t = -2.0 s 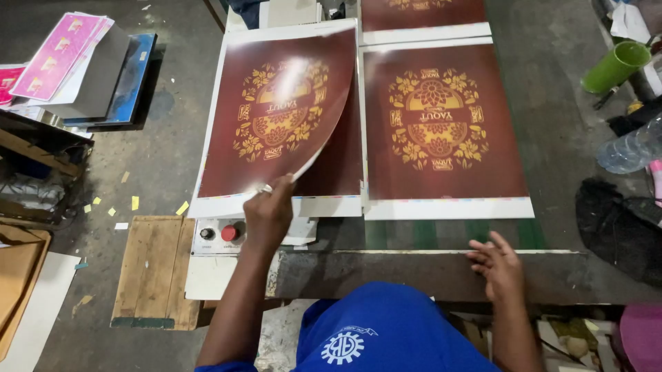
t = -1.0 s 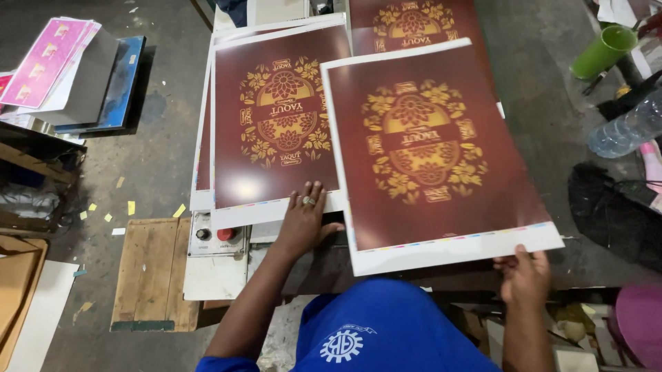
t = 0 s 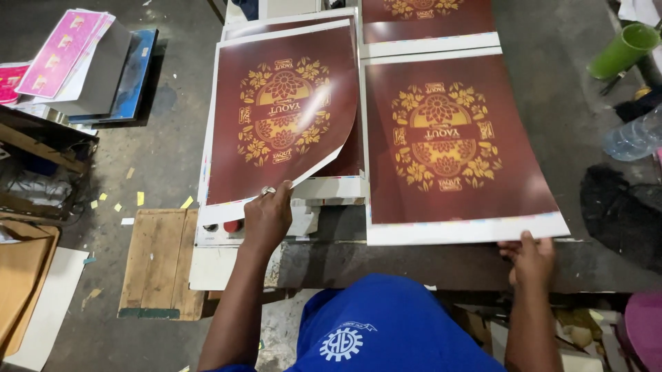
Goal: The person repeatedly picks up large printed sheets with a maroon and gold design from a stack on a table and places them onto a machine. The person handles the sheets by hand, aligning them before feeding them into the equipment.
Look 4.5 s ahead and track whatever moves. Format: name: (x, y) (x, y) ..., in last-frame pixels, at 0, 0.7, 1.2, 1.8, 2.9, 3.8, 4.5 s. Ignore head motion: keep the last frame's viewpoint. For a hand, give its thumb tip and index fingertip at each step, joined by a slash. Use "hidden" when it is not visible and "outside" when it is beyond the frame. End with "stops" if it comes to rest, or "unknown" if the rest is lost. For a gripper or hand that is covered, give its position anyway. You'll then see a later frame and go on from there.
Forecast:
maroon and gold printed sheet: (445, 134) (446, 114) (446, 114) (446, 114) (446, 114) hidden hidden
maroon and gold printed sheet: (284, 112) (343, 146) (430, 148) (456, 171) (406, 23) stops
maroon and gold printed sheet: hidden (240, 129) (240, 129) (280, 123) (440, 275) (415, 170) (419, 151)
left hand: (288, 192)/(287, 183) (400, 249)/(397, 240) (306, 195)/(293, 162) (280, 168)/(280, 168) (402, 251)/(398, 245) (302, 205)/(294, 174) (298, 189)/(290, 191)
right hand: (525, 231)/(527, 222) (417, 231)/(406, 226) (512, 243)/(513, 233) (529, 269)/(531, 261) (421, 244)/(408, 234) (527, 264)/(529, 254) (525, 264)/(526, 257)

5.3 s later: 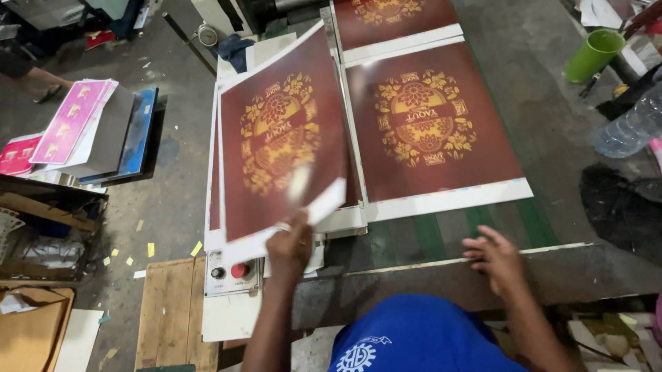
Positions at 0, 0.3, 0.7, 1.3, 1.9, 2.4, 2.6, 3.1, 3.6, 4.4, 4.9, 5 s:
maroon and gold printed sheet: (279, 134) (330, 165) (387, 163) (455, 185) (422, 161) (339, 60) stops
maroon and gold printed sheet: hidden (252, 146) (252, 146) (270, 145) (262, 146) (262, 136) (284, 147) (358, 162) (439, 170) (418, 142) (400, 105) (400, 105)
maroon and gold printed sheet: hidden hidden hidden hidden hidden hidden (217, 144) (217, 144) (246, 139) (246, 146) (268, 154) (279, 164)
left hand: (308, 225)/(306, 212) (397, 247)/(394, 237) (330, 231)/(323, 216) (281, 219)/(289, 208) (299, 222)/(293, 224) (312, 222)/(311, 214) (370, 237)/(366, 228) (316, 224)/(312, 220) (287, 218)/(285, 209) (270, 214)/(275, 210) (353, 231)/(351, 222) (373, 246)/(372, 230)
right hand: (482, 238)/(483, 226) (413, 247)/(405, 238) (490, 248)/(488, 243) (551, 278)/(550, 270) (520, 243)/(520, 237) (467, 239)/(468, 230) (416, 241)/(409, 229) (473, 237)/(470, 233) (543, 265)/(543, 260) (508, 224)/(506, 222) (428, 230)/(425, 218) (408, 241)/(400, 225)

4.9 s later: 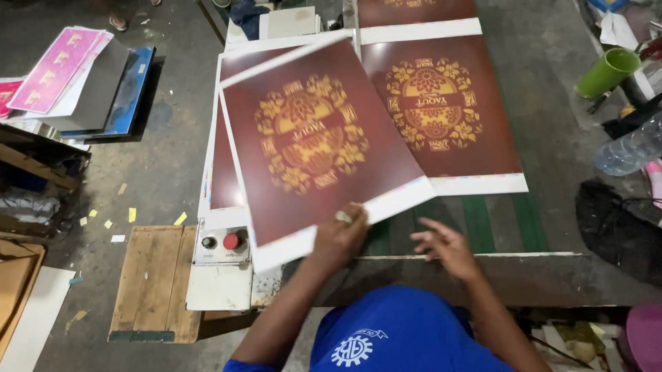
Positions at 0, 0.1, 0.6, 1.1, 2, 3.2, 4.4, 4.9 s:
maroon and gold printed sheet: (310, 134) (318, 148) (384, 155) (459, 168) (432, 132) (382, 22) stops
maroon and gold printed sheet: (224, 145) (224, 145) (224, 145) (282, 117) (279, 130) (421, 151) (426, 134) (368, 38)
maroon and gold printed sheet: hidden hidden hidden hidden hidden (282, 114) (283, 124) (314, 143)
left hand: (363, 223)/(362, 214) (381, 240)/(382, 223) (320, 221)/(313, 203) (300, 201)/(300, 193) (300, 206)/(299, 200) (325, 224)/(313, 189) (302, 204)/(303, 197) (375, 240)/(370, 236)
right hand: (432, 229)/(429, 218) (412, 238)/(405, 222) (483, 244)/(479, 235) (542, 272)/(541, 264) (508, 232)/(505, 226) (512, 250)/(513, 242) (503, 218)/(501, 217) (436, 243)/(430, 230)

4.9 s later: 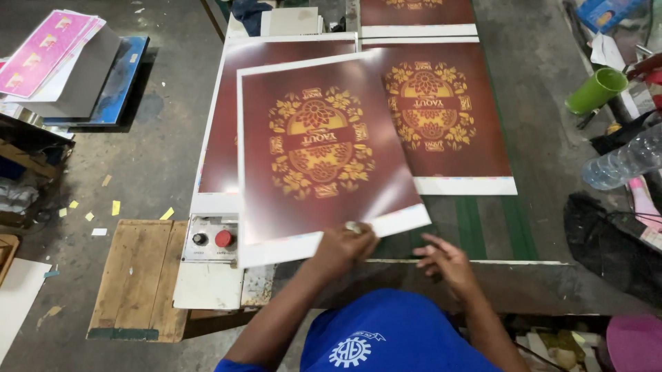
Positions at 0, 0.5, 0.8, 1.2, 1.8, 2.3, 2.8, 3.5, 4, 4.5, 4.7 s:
maroon and gold printed sheet: (320, 143) (368, 155) (421, 161) (456, 178) (439, 168) (423, 116) (425, 11) stops
maroon and gold printed sheet: (228, 119) (228, 119) (228, 119) (228, 119) (228, 119) (228, 119) (262, 114) (313, 111) (437, 135) (447, 121) (436, 91)
maroon and gold printed sheet: hidden hidden hidden hidden hidden hidden hidden (232, 118) (232, 118) (297, 103) (295, 99)
left hand: (373, 242)/(369, 238) (363, 231)/(358, 230) (320, 216)/(304, 190) (313, 211)/(298, 184) (298, 208)/(290, 204) (296, 220)/(290, 195) (274, 195)/(282, 185) (358, 223)/(361, 210) (327, 216)/(315, 180) (303, 192)/(300, 189) (306, 205)/(303, 198)
right hand: (430, 248)/(424, 236) (455, 244)/(455, 239) (506, 256)/(512, 248) (538, 273)/(546, 265) (508, 250)/(512, 243) (492, 192)/(491, 190) (470, 236)/(468, 225) (393, 226)/(383, 216) (495, 234)/(503, 227) (491, 212)/(492, 207) (479, 171)/(478, 168)

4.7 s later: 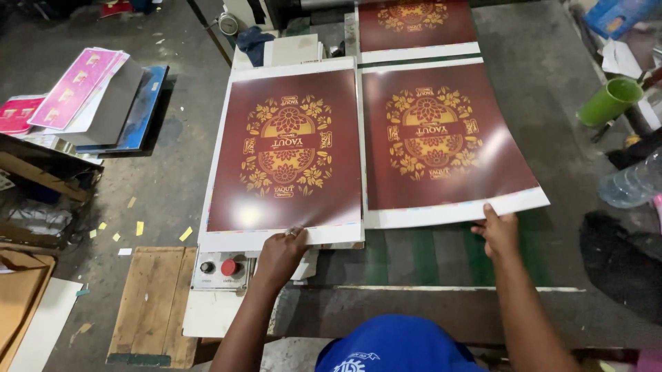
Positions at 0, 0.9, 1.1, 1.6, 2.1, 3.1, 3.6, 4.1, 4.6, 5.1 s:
maroon and gold printed sheet: (432, 132) (400, 49) (400, 49) (400, 49) (400, 49) (400, 49) hidden hidden hidden hidden
maroon and gold printed sheet: (288, 147) (294, 162) (323, 164) (448, 181) (438, 156) (471, 94) stops
maroon and gold printed sheet: hidden (204, 148) (204, 148) (204, 148) (204, 148) (415, 187) (501, 252) (511, 246) (440, 159) (440, 159)
maroon and gold printed sheet: hidden hidden hidden hidden hidden (291, 151) (291, 151) (300, 157) (291, 158) (328, 194)
left hand: (304, 244)/(301, 237) (379, 269)/(379, 252) (349, 251)/(351, 238) (299, 238)/(303, 219) (305, 242)/(303, 228) (345, 247)/(352, 232) (319, 251)/(306, 219) (308, 246)/(307, 242) (284, 238)/(285, 229) (386, 303)/(384, 282)
right hand: (486, 206)/(486, 202) (410, 249)/(406, 245) (452, 242)/(451, 238) (548, 286)/(553, 278) (515, 240)/(519, 237) (475, 269)/(477, 260) (548, 320)/(547, 313) (529, 298)/(528, 292) (515, 277)/(520, 266) (402, 282)/(395, 281)

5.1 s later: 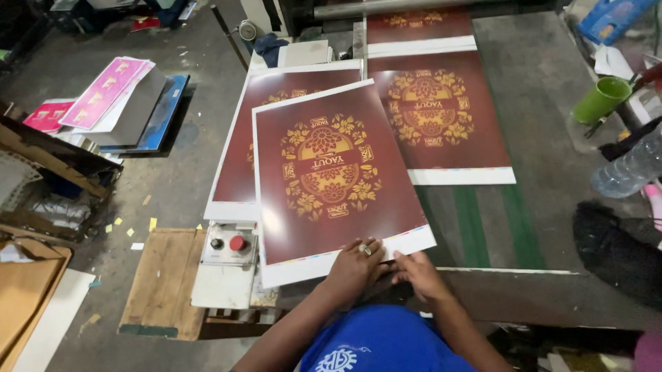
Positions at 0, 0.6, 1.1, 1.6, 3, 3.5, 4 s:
maroon and gold printed sheet: (328, 166) (425, 190) (444, 203) (432, 157) (397, 67) stops
maroon and gold printed sheet: (241, 139) (241, 139) (277, 134) (273, 135) (447, 197) (429, 186) (410, 150)
left hand: (380, 267)/(378, 247) (304, 235)/(293, 202) (292, 219)/(288, 218) (280, 218)/(281, 209) (284, 216)/(285, 212) (285, 221)/(285, 219) (283, 223)/(283, 212)
right hand: (398, 256)/(391, 257) (514, 302)/(514, 293) (526, 316)/(528, 309) (502, 251)/(499, 246) (541, 308)/(544, 300) (514, 297)/(517, 289) (498, 265)/(505, 260)

